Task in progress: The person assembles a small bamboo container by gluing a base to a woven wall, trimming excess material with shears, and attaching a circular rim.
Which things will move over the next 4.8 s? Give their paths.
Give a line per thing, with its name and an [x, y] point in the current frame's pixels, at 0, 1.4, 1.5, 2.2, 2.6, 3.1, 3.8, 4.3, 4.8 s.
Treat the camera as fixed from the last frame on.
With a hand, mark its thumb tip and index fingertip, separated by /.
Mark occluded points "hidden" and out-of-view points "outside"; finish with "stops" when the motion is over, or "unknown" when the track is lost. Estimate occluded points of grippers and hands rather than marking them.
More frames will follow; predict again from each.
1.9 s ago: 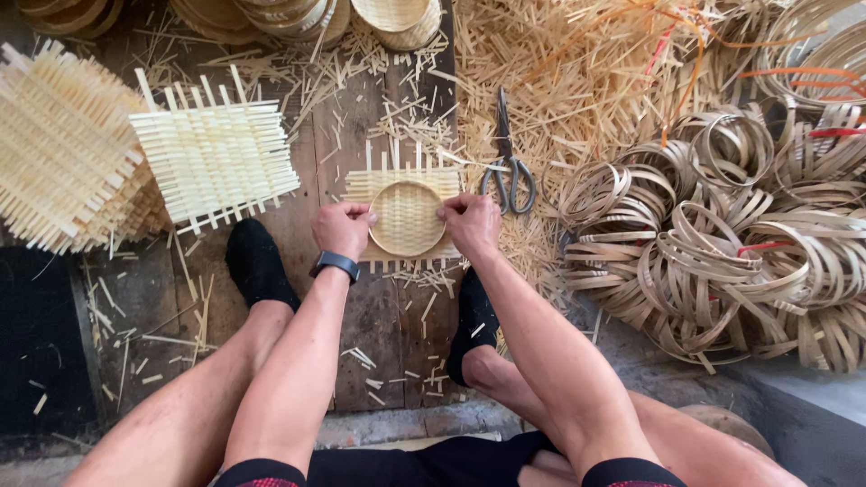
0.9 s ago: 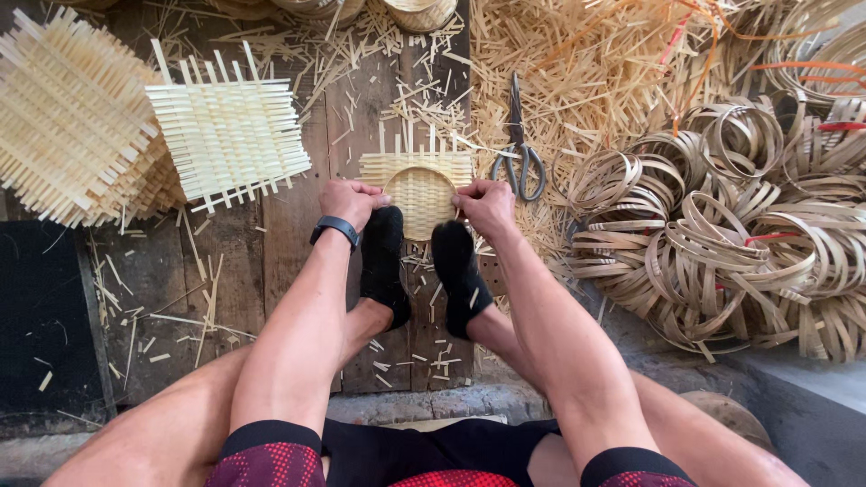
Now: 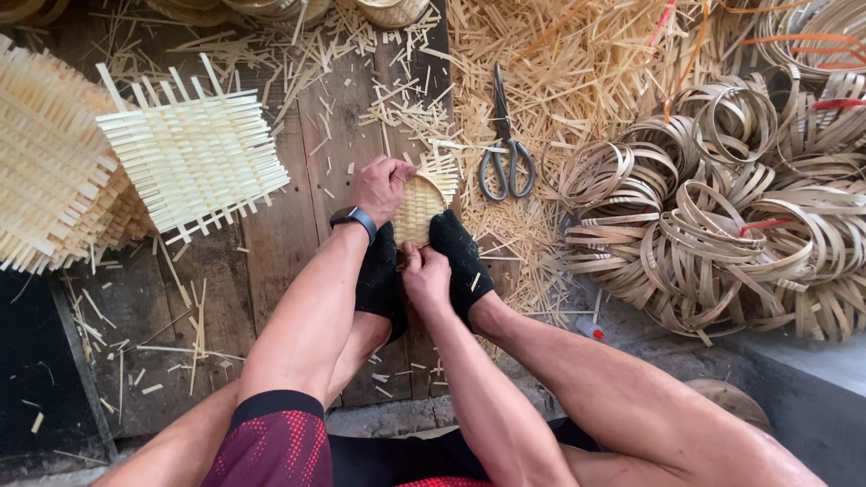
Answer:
metal shears: [505, 139] [494, 145] [491, 146] [500, 242] [483, 215] [498, 205] [490, 198] [492, 195] [476, 193]
woven bamboo mat: [418, 207] [422, 207] [420, 206] [413, 179] [421, 188] [422, 191] [420, 198] [419, 200] [410, 192]
left hand: [410, 168]/[406, 170] [409, 232]/[424, 225] [408, 233]/[422, 196] [425, 198]/[400, 179] [439, 204]/[413, 187] [430, 207]/[412, 182] [425, 218]/[415, 186] [425, 210]/[407, 183] [430, 213]/[423, 179]
right hand: [404, 244]/[405, 259] [498, 198]/[517, 183] [492, 196]/[512, 171] [492, 258]/[518, 238] [504, 230]/[517, 219] [513, 211]/[530, 204] [510, 198]/[524, 194] [498, 205]/[525, 194] [485, 202]/[511, 178]

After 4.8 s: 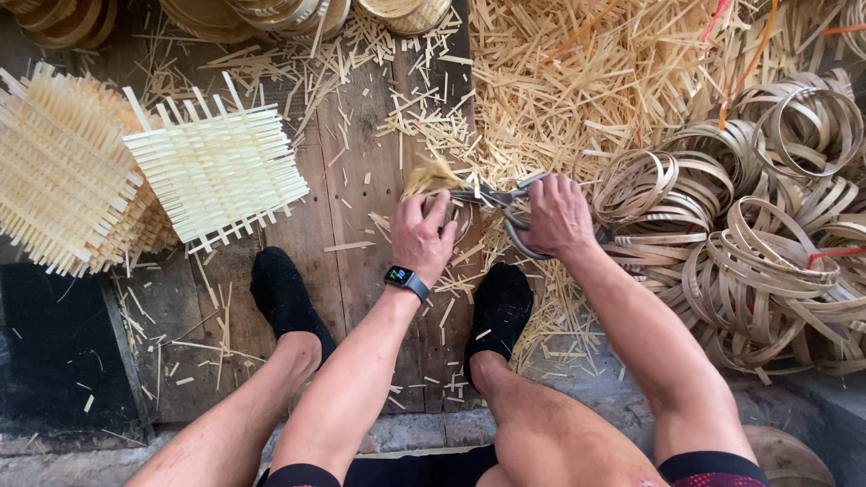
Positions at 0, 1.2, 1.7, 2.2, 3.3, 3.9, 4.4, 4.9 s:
metal shears: [506, 202] [515, 198] [536, 178] stops
round wooden mold with block handle: [434, 208] [433, 206] [439, 210] [453, 228] [449, 224] [457, 243] [481, 222] [442, 223]
woven bamboo mat: [434, 200] [434, 204] [439, 209] [448, 230] [446, 224] [449, 228] [315, 55] outside
bamboo rim ring: hidden [434, 204] [439, 210] [448, 230] [446, 224] [449, 228] [315, 55] outside
left hand: [454, 224]/[447, 189] [431, 225]/[436, 188] [460, 229]/[432, 191] [435, 207]/[432, 198] [427, 241]/[434, 242] [438, 211]/[441, 200] [233, 65]/[261, 73] [421, 210]/[426, 212]
right hand: [513, 213]/[544, 188] [522, 211]/[551, 189] [526, 211]/[566, 200] [481, 216]/[485, 217] [474, 235]/[476, 244] [447, 243]/[464, 240] [503, 224]/[494, 221] [479, 217]/[454, 212]

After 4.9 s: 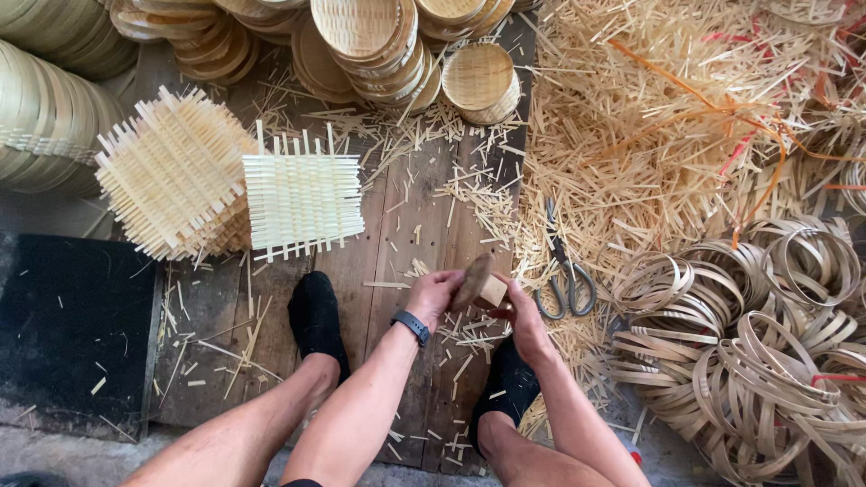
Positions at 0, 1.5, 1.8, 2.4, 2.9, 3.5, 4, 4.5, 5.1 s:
woven bamboo mat: [303, 199] [486, 273] stops
bamboo rim ring: hidden hidden hidden [669, 289] [661, 248] [645, 240] [517, 259] [547, 351] [524, 345]
bamboo rim ring: hidden hidden hidden [662, 290] [652, 247] [638, 240] [663, 237] stops
left hand: [460, 269]/[463, 272] [438, 287]/[432, 285] [442, 280]/[436, 272] [422, 259]/[404, 242] [417, 258]/[406, 245] [610, 278]/[603, 259] [473, 214]/[487, 223] [496, 235]/[528, 267] [490, 242]/[497, 301]
right hand: [516, 284]/[491, 276] [532, 269]/[517, 271] [508, 287]/[514, 275] [668, 313]/[665, 304] [640, 264]/[644, 272] [657, 271]/[642, 271] [639, 269]/[648, 249] [561, 305]/[548, 283] [524, 304]/[518, 296]

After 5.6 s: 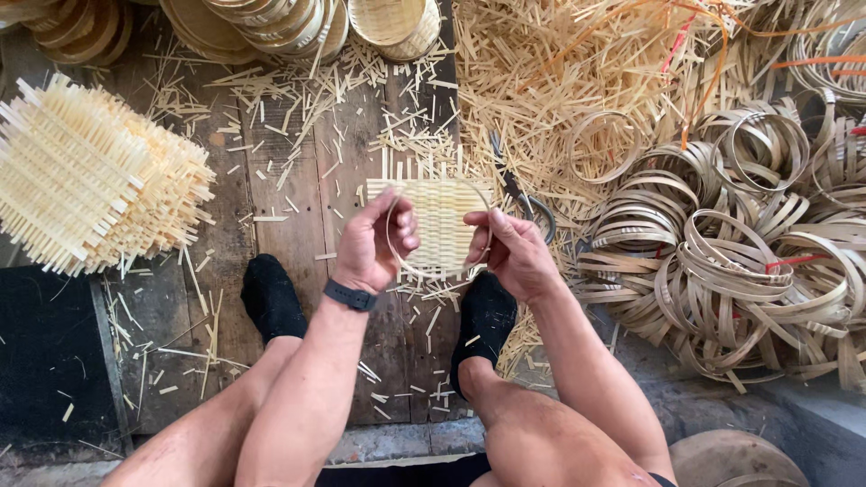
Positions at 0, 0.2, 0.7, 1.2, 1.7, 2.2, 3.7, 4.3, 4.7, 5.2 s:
bamboo rim ring: [438, 230] [439, 259] [435, 256] [426, 239] [420, 226] [421, 223] [419, 227] [426, 228] [423, 219] [428, 221]
left hand: [388, 188]/[402, 208] [420, 203]/[419, 224] [411, 207]/[402, 226] [382, 192]/[400, 210] [380, 184]/[389, 194] [385, 211]/[383, 208] [384, 217]/[379, 214] [432, 189]/[427, 190] [427, 172]/[414, 185] [430, 178]/[417, 194]
right hand: [498, 211]/[469, 218] [482, 211]/[474, 238] [471, 213]/[490, 249] [462, 228]/[453, 225] [459, 210]/[456, 209] [457, 217]/[461, 211] [457, 221]/[461, 213] [421, 261]/[421, 279] [448, 225]/[451, 232] [455, 203]/[458, 212]

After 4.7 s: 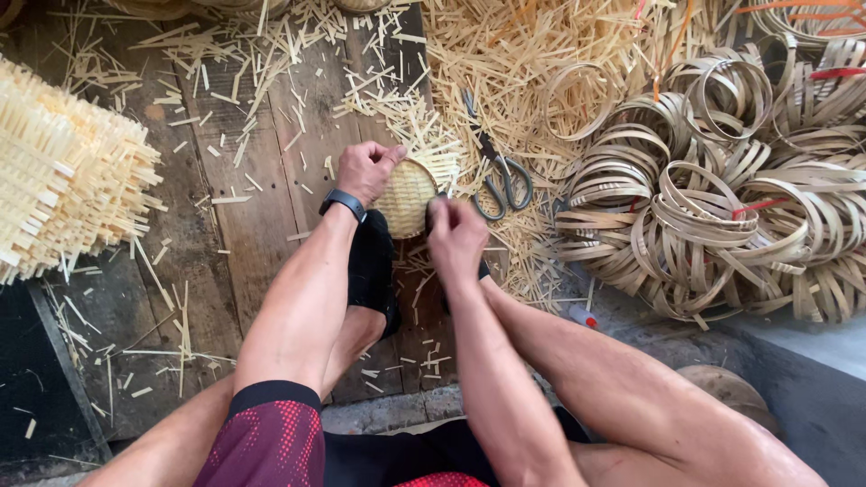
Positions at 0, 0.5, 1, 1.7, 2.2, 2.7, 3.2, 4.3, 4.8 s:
metal shears: [492, 158] [492, 158] [492, 158] [505, 173] [511, 197] [487, 218] [471, 207] [482, 191] [479, 188]
round wooden mold with block handle: hidden hidden hidden [400, 199] [404, 175] [399, 181] [405, 185] [415, 190] [416, 193]
woven bamboo mat: [410, 191] [412, 198] [414, 202] [412, 202] [415, 169] [403, 170] [406, 175] [420, 184] [420, 186]
left hand: [405, 148]/[391, 163] [408, 154]/[395, 172] [409, 158]/[398, 175] [408, 238]/[413, 220] [421, 201]/[406, 165] [422, 202]/[403, 168] [432, 202]/[409, 170] [431, 207]/[408, 179] [419, 212]/[423, 178]
right hand: [432, 203]/[435, 210] [436, 179]/[440, 189] [439, 196]/[439, 198] [516, 213]/[528, 200] [509, 226]/[514, 212] [480, 245]/[509, 229] [473, 231]/[504, 222] [486, 204]/[516, 178] [496, 201]/[513, 175]

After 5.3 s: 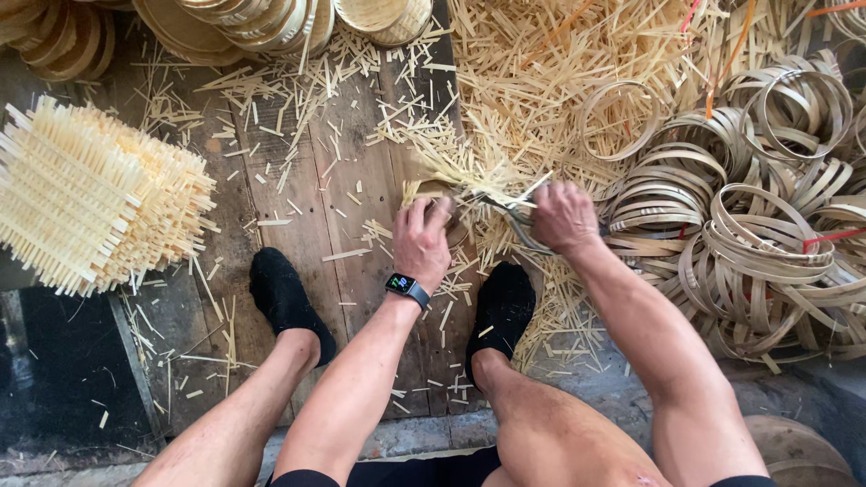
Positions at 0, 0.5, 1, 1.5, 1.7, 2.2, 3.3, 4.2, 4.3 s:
metal shears: [511, 210] [517, 204] [516, 204] [527, 186] [524, 182] stops
round wooden mold with block handle: [436, 212] [434, 211] [436, 215] [437, 215] [439, 217] [462, 240] [453, 229] [431, 254] [431, 259]
woven bamboo mat: [437, 207] [435, 209] [436, 215] [437, 214] [439, 217] [461, 240] [452, 229] [435, 244] [433, 248]
bamboo rim ring: [438, 212] [435, 212] [436, 215] [437, 214] [439, 217] [461, 240] [452, 229] [435, 244] [433, 248]
left hand: [443, 230]/[444, 194] [451, 233]/[441, 201] [443, 230]/[433, 199] [451, 232]/[441, 200] [424, 202]/[403, 183] [437, 226]/[430, 217] [431, 248]/[436, 244] [423, 219]/[428, 211] [430, 221]/[435, 215]
right hand: [541, 209]/[549, 196] [541, 203]/[558, 197] [539, 209]/[556, 194] [535, 210]/[561, 204] [531, 221]/[566, 198] [477, 214]/[482, 212] [475, 237]/[482, 242] [440, 251]/[447, 242] [443, 253]/[447, 248]

